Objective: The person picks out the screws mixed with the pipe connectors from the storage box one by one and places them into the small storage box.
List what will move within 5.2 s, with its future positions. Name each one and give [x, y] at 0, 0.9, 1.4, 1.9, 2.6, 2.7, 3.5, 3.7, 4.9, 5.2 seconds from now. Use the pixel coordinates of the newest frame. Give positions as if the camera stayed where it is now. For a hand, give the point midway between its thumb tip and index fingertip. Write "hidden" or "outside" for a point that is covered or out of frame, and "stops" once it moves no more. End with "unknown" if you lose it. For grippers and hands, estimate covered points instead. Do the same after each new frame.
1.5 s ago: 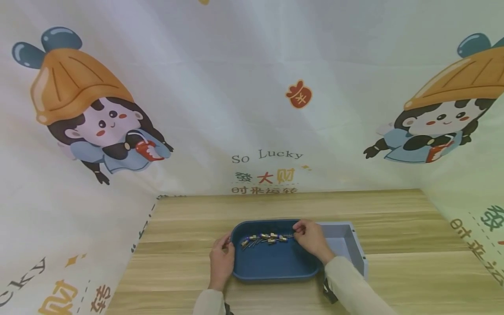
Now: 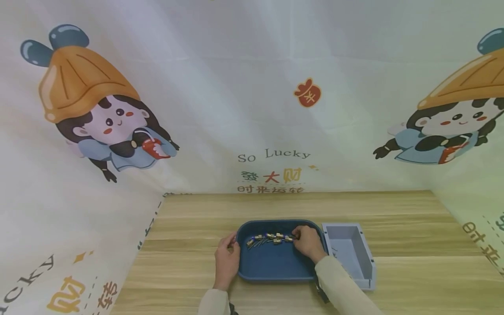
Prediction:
small dark metal screw: hidden hidden hidden [291, 239] [292, 237] [293, 238] [306, 232] [311, 231] [334, 237] [332, 239]
right hand: [285, 231] [287, 237] [286, 237] [287, 232] [286, 232] [287, 232] [297, 227] [301, 226] [324, 230] [323, 234]

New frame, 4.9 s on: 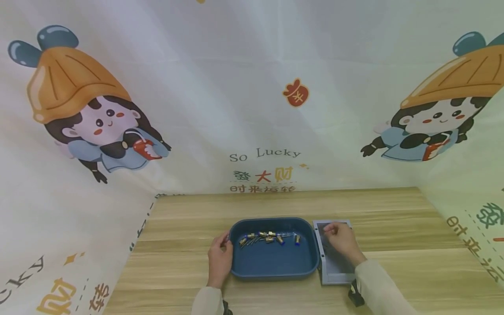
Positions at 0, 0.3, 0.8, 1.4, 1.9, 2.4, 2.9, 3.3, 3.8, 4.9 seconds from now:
right hand: [315, 227] [314, 231] [315, 235] [314, 236] [314, 236] [315, 236] [314, 229] [312, 223] [308, 218] [288, 221]

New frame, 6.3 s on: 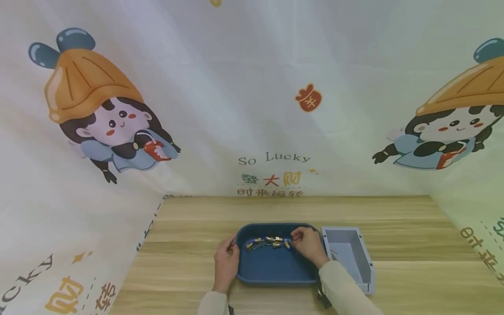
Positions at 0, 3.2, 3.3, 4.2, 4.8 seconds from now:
small dark metal screw: hidden [290, 243] [292, 243] [301, 238] [308, 235]
right hand: [284, 233] [286, 239] [286, 239] [294, 235] [302, 232]

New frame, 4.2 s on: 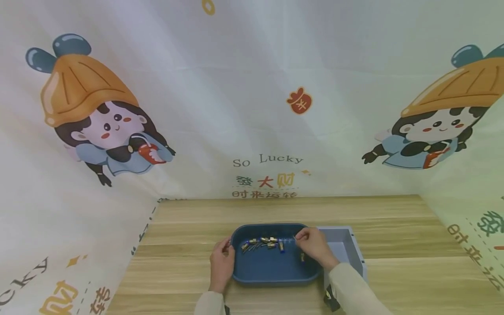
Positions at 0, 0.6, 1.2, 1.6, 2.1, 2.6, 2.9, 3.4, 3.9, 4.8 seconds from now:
small dark metal screw: [295, 238] [302, 235] [311, 233] [316, 233] [320, 235] [323, 240] [324, 243] hidden hidden hidden
right hand: [288, 235] [296, 232] [304, 230] [308, 230] [312, 232] [314, 235] [315, 238] [317, 242] [317, 245] [319, 246]

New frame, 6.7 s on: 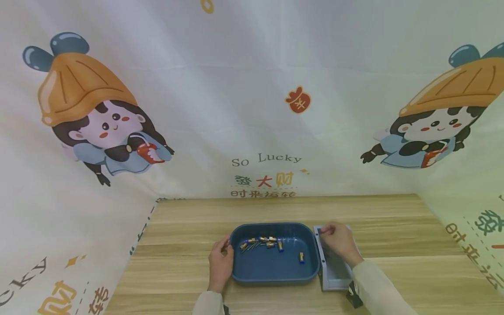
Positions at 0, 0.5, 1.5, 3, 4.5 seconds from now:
right hand: [311, 228] [303, 225] [285, 231] [277, 235] [269, 241]

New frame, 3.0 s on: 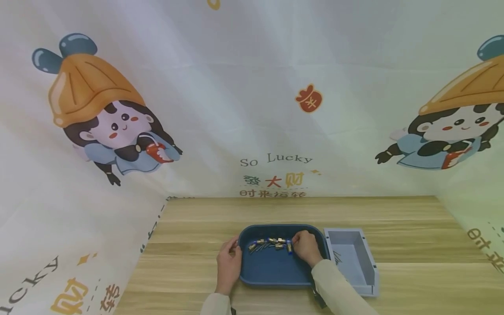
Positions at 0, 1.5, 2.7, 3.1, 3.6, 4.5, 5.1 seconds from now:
small dark metal screw: hidden hidden [284, 244] [286, 242] [293, 242] [310, 235] [333, 234]
right hand: [286, 236] [278, 242] [279, 238] [282, 237] [288, 236] [306, 229] [325, 228]

